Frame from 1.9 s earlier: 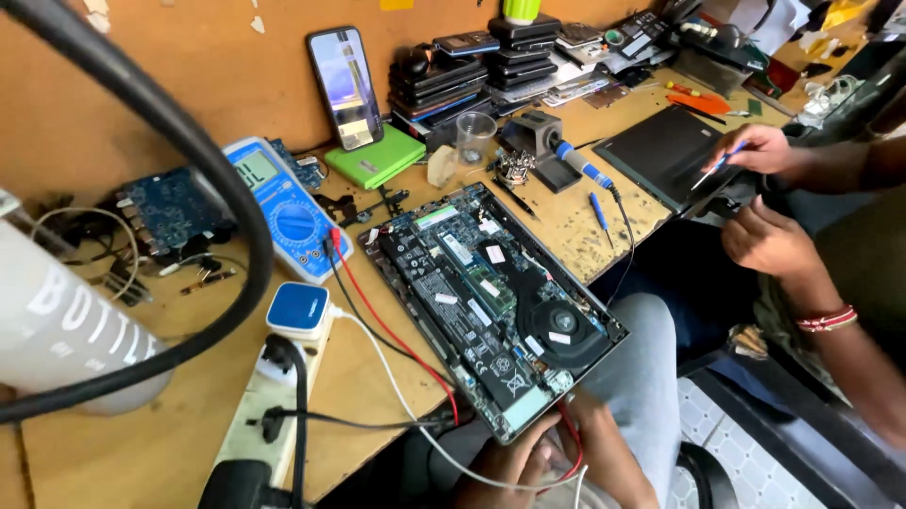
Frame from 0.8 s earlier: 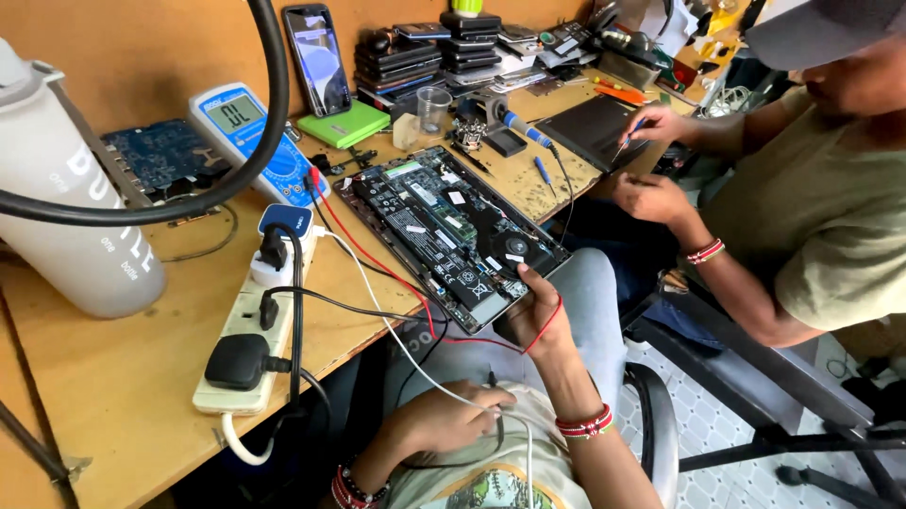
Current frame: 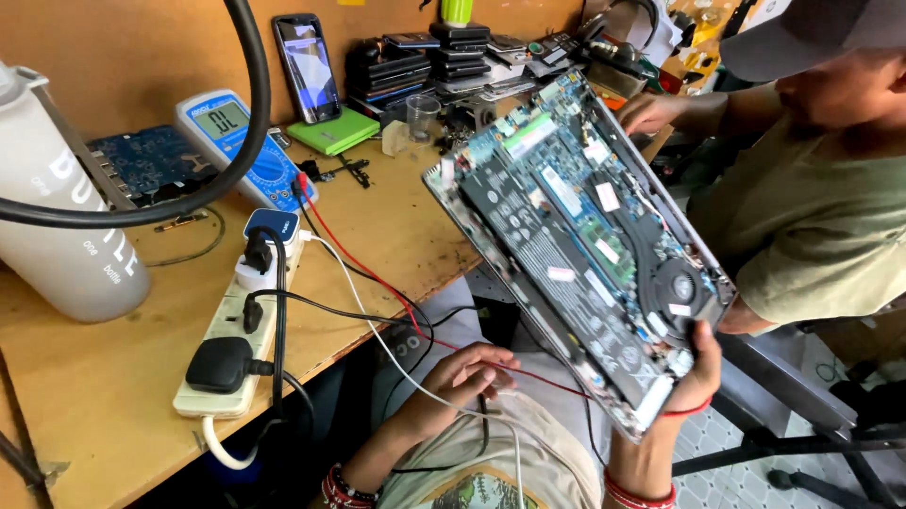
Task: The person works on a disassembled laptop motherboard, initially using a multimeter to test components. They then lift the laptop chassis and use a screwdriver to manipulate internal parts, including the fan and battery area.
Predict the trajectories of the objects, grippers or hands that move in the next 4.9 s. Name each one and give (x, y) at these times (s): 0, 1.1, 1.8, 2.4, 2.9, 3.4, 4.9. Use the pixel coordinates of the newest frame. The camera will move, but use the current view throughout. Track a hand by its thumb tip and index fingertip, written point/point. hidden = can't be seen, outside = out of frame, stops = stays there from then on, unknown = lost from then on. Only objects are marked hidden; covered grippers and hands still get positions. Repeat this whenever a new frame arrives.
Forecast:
open laptop with exposed motherboard: (583, 254) (600, 344) (613, 311) (611, 348) (566, 353) (563, 363) (540, 361)
left hand: (495, 375)/(512, 366) (486, 383)/(485, 391) (512, 420)/(498, 418) (467, 457)/(504, 383) (453, 331)/(480, 332) (477, 302)/(480, 255) (485, 342)/(473, 291)
right hand: (682, 319)/(674, 276) (762, 383)/(725, 346) (707, 366)/(687, 333) (697, 336)/(692, 313) (632, 308)/(641, 313) (687, 305)/(685, 282) (612, 311)/(682, 273)

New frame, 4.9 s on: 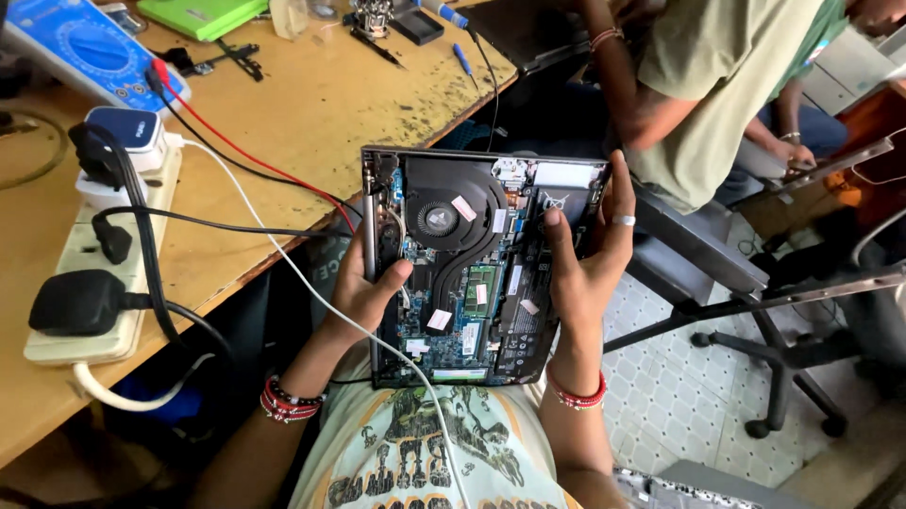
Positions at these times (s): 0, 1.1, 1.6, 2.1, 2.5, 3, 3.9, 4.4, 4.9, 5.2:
left hand: (416, 255)/(400, 200) (382, 279)/(395, 256) (411, 273)/(406, 264) (413, 282)/(403, 260) (416, 278)/(405, 264) (404, 267)/(406, 254) (397, 270)/(408, 239) (403, 268)/(410, 248) stops
right hand: (549, 206)/(623, 156) (578, 214)/(630, 177) (579, 210)/(623, 176) (578, 212)/(614, 178) (575, 211)/(610, 179) (574, 210)/(610, 177) (575, 209)/(609, 175) (575, 209)/(611, 176) (574, 209)/(607, 174) (584, 210)/(618, 176)

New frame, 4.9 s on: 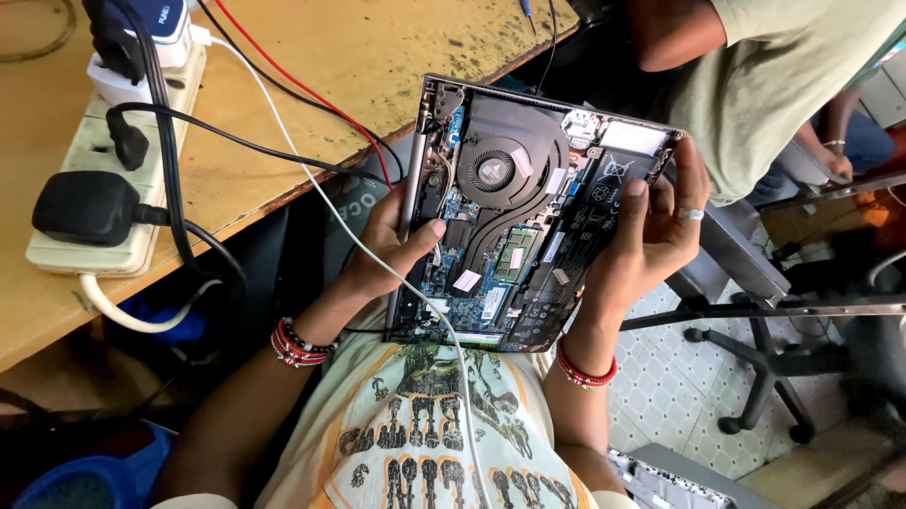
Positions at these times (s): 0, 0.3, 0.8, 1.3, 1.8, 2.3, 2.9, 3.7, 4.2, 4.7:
open laptop with exposed motherboard: (521, 218) (520, 218) (593, 303) (592, 316) (582, 288) (550, 231) (527, 236) (534, 232) (533, 236) (525, 238)
white charging cable: (350, 238) (350, 238) (350, 238) (350, 238) (350, 238) (350, 238) (350, 238) (357, 238) (333, 224) (315, 213)
left hand: (442, 225)/(446, 205) (441, 224)/(445, 202) (450, 331)/(462, 305) (449, 344)/(481, 309) (444, 324)/(485, 249) (462, 263)/(467, 247) (451, 238)/(453, 183) (460, 239)/(461, 220) stops
right hand: (642, 181)/(687, 147) (654, 183)/(699, 151) (794, 267)/(788, 243) (739, 212)/(709, 201) (780, 239)/(760, 221) (742, 207)/(722, 231) (677, 182)/(704, 155) (521, 493)/(553, 481) unknown

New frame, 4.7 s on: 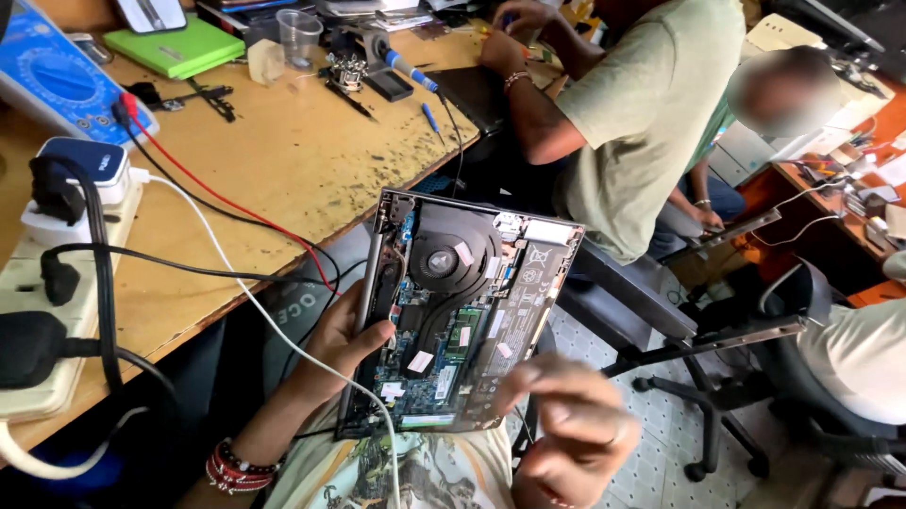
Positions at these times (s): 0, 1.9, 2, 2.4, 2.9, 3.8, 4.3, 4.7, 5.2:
metal tweezers: hidden (412, 68) (412, 68) (471, 84) (594, 118) (622, 303) (635, 285) (612, 275) (578, 278)
right hand: (543, 456)/(557, 421) (447, 98)/(422, 89) (461, 106)/(431, 98) (468, 133)/(448, 117) (583, 127)/(576, 130) (605, 300)/(618, 298) (627, 282)/(622, 274) (599, 274)/(591, 267) (560, 274)/(564, 274)

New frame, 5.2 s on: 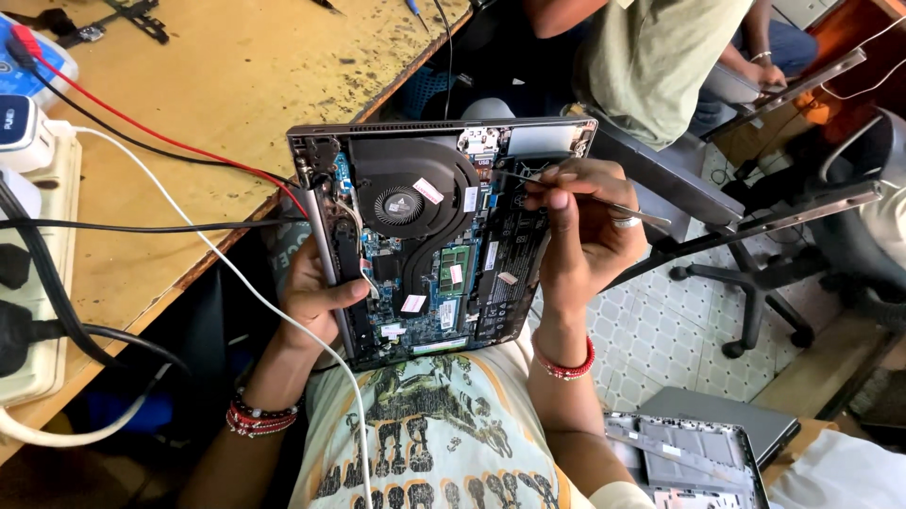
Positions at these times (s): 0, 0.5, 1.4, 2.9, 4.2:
open laptop with exposed motherboard: (439, 243) (438, 243) (436, 234) (445, 224) (453, 225)
metal tweezers: (580, 195) (582, 202) (580, 193) (446, 250) (464, 430)
left hand: (368, 286)/(345, 254) (367, 293)/(344, 261) (370, 280)/(343, 253) (377, 267)/(364, 243) (378, 277)/(366, 222)
right hand: (561, 190)/(568, 187) (558, 194)/(567, 188) (566, 185)/(572, 185) (409, 249)/(421, 243) (463, 419)/(475, 418)

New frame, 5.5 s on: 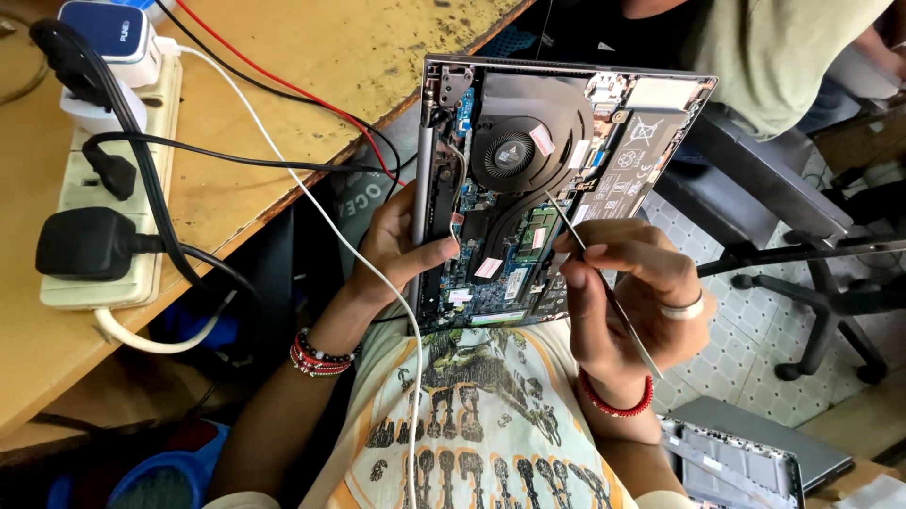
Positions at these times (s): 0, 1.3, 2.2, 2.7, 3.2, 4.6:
metal tweezers: (604, 287) (565, 229) (584, 202) (592, 197) (595, 213) (564, 233)
left hand: (455, 244)/(451, 205) (455, 242)/(451, 203) (464, 234)/(460, 221) (461, 244)/(463, 214) stops
right hand: (581, 265)/(600, 267) (538, 213)/(541, 207) (559, 203)/(546, 194) (548, 191)/(565, 187) (543, 208)/(557, 200) (516, 213)/(520, 218)

